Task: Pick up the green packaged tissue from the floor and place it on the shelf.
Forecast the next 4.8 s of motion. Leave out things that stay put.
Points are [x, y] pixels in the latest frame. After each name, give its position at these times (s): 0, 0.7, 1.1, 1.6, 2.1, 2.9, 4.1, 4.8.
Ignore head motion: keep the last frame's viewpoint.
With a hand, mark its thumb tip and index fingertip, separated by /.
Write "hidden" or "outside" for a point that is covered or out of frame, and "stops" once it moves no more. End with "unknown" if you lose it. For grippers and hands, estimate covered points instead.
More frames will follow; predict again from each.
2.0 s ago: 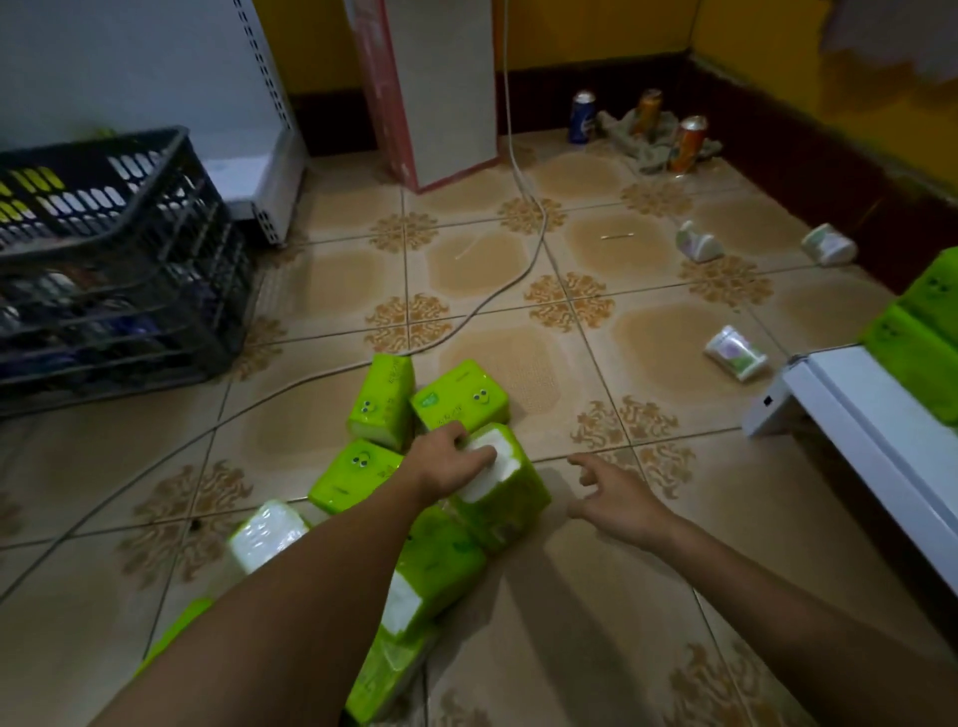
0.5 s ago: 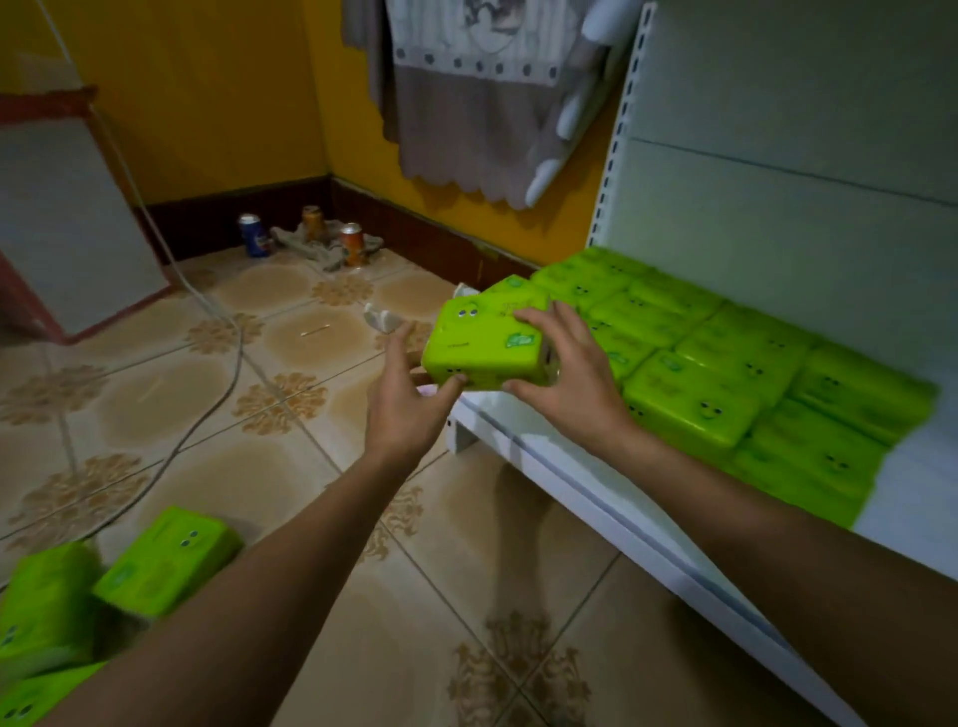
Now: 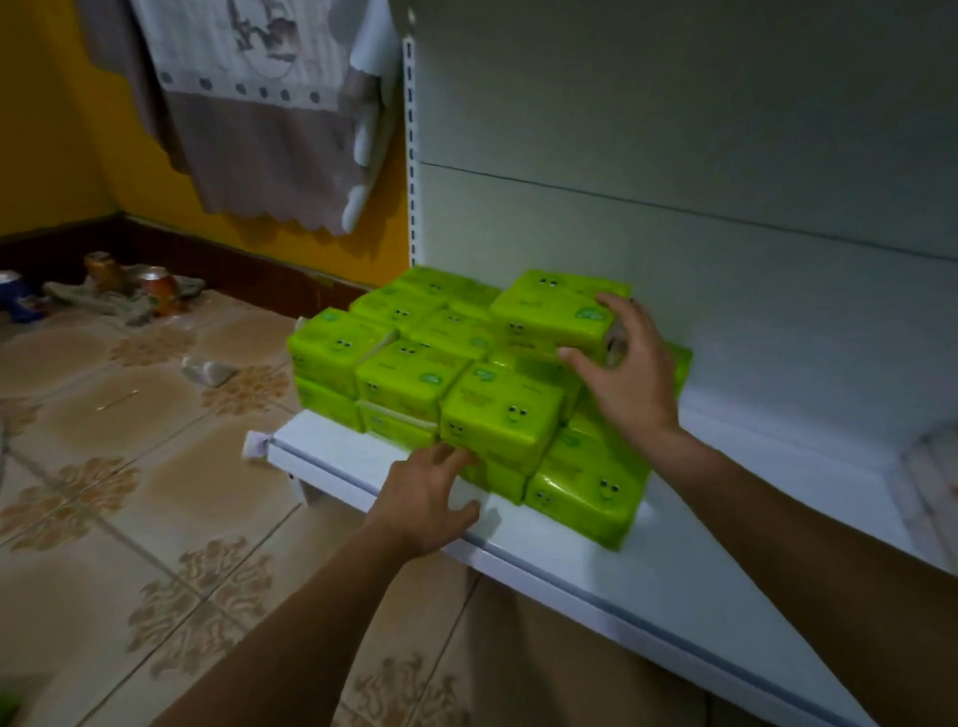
green tissue pack: [554, 315] [626, 400] [631, 391] stops
green tissue pack: outside outside outside outside outside outside [461, 313] [649, 408]
left hand: [481, 501]/[470, 460] [469, 516]/[454, 483] [437, 521]/[428, 487] [95, 660]/[85, 607] outside outside [454, 391]/[423, 333] [524, 486]/[508, 437]
right hand: [558, 352]/[592, 300] [628, 428]/[663, 383] [577, 384]/[619, 321] [288, 437]/[300, 366] outside outside [478, 360]/[505, 298] [672, 427]/[696, 411]

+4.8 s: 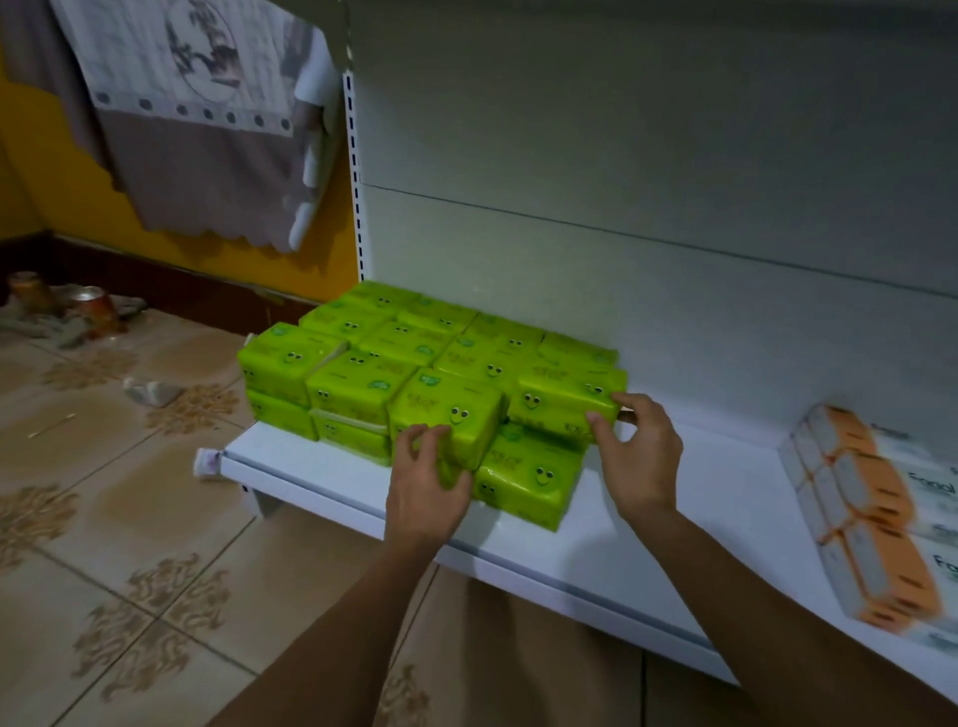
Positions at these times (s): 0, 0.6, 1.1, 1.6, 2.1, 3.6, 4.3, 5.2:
green tissue pack: [567, 399] [539, 442] [523, 446] [523, 446] hidden hidden hidden hidden
green tissue pack: outside outside outside outside outside [109, 381] [392, 270] [368, 273]
left hand: [465, 476]/[450, 433] [478, 497]/[465, 463] [437, 534]/[423, 492] [185, 593]/[205, 533] outside [55, 450]/[34, 374] [301, 364]/[293, 353] [249, 389]/[246, 368]
right hand: [589, 415]/[609, 400] [554, 478]/[575, 461] [522, 444]/[551, 402] [331, 462]/[337, 398] outside [81, 443]/[112, 349] [397, 295]/[419, 261] [365, 289]/[376, 260]

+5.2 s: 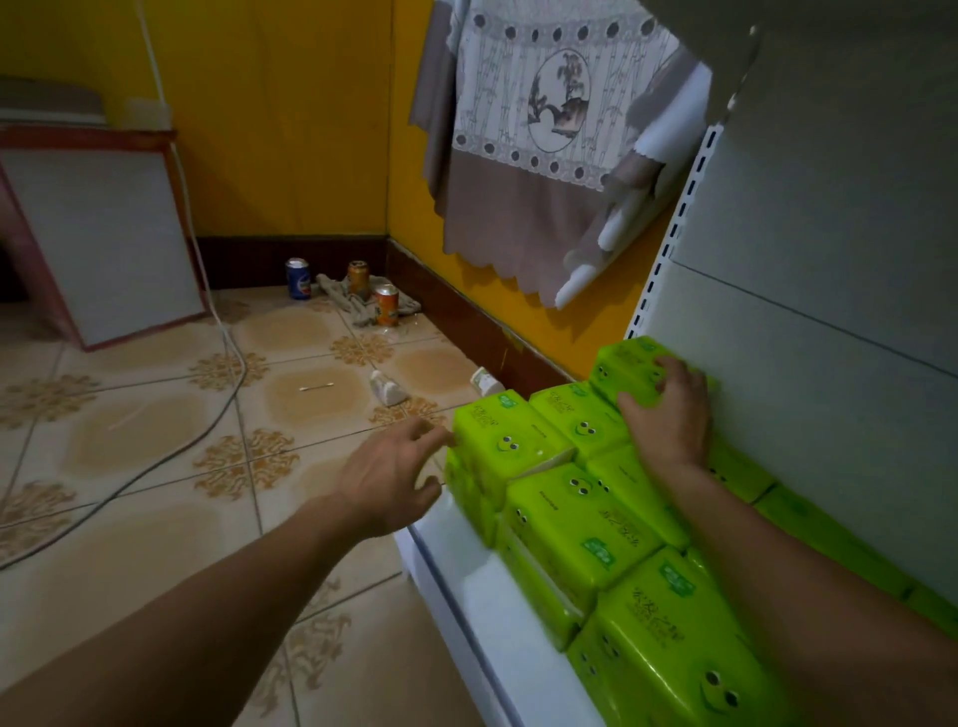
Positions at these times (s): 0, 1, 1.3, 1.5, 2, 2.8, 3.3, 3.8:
green tissue pack: hidden outside outside outside outside outside outside [16, 569]
left hand: [445, 470]/[455, 436] outside outside outside outside outside outside outside
right hand: [626, 394]/[655, 362] outside outside outside outside outside outside [26, 617]/[109, 524]

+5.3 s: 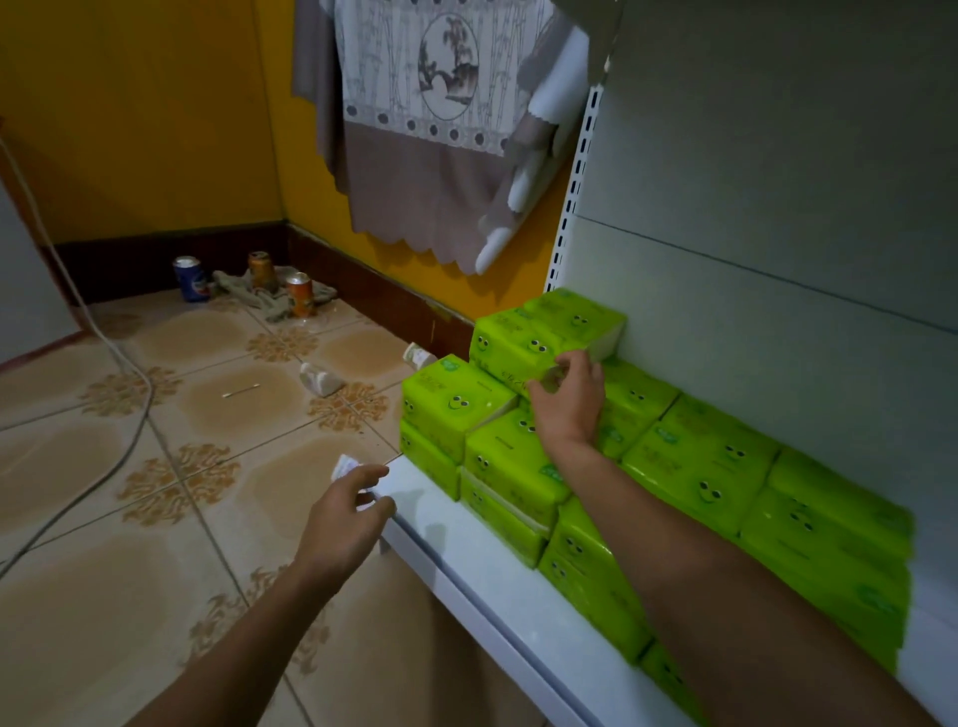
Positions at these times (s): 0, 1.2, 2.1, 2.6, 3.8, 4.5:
left hand: [387, 500]/[391, 466] [323, 499]/[323, 465] outside outside outside outside
right hand: [530, 382]/[551, 362] [378, 387]/[396, 338] [14, 518]/[44, 446] outside outside outside

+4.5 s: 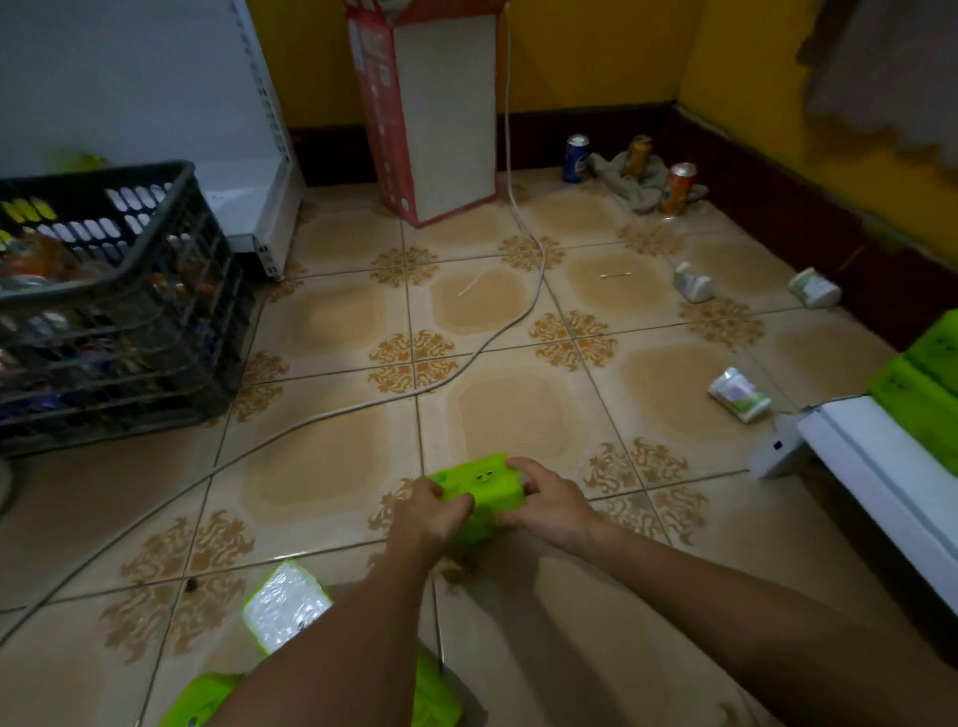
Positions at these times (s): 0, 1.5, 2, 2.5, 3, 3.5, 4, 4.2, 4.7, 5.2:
green tissue pack: [477, 495] outside outside outside stops
green tissue pack: [287, 607] [287, 607] [287, 607] [287, 607] [287, 607] [300, 631] [375, 571] [397, 559] [430, 528] [434, 521]
left hand: [464, 498]/[440, 488] [931, 369]/[934, 322] [890, 379]/[895, 339] [793, 387]/[783, 346] [361, 477]/[340, 447] [225, 631]/[256, 600] [290, 621]/[296, 600] [334, 615]/[328, 617] [392, 548]/[369, 520] [422, 553]/[385, 493]
right hand: [493, 520]/[502, 460] outside outside [913, 312]/outside [555, 393]/[562, 339] [271, 593]/[232, 546] [379, 498]/[379, 495] [408, 516]/[416, 493] [448, 518]/[458, 466] [440, 547]/[475, 463]

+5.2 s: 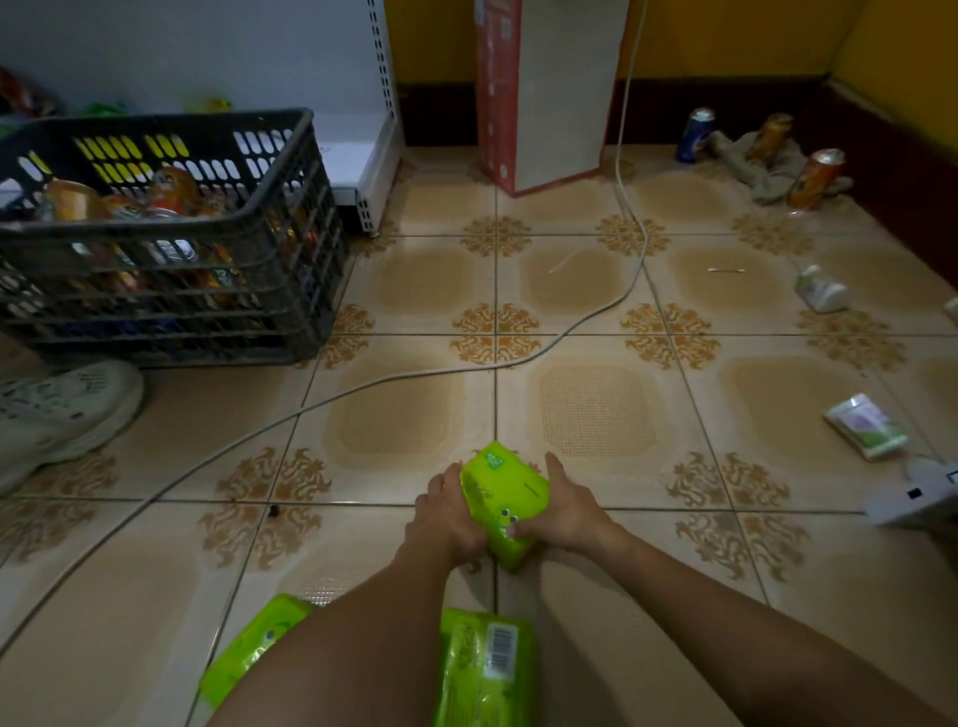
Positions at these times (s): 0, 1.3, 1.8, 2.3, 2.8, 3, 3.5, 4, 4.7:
green tissue pack: [506, 501] outside hidden outside outside hidden hidden hidden hidden
left hand: [492, 530]/[460, 463] outside outside outside outside outside [426, 548]/[390, 503] [427, 719]/[347, 643] [473, 686]/[455, 644]
right hand: [510, 528]/[554, 449] outside unknown

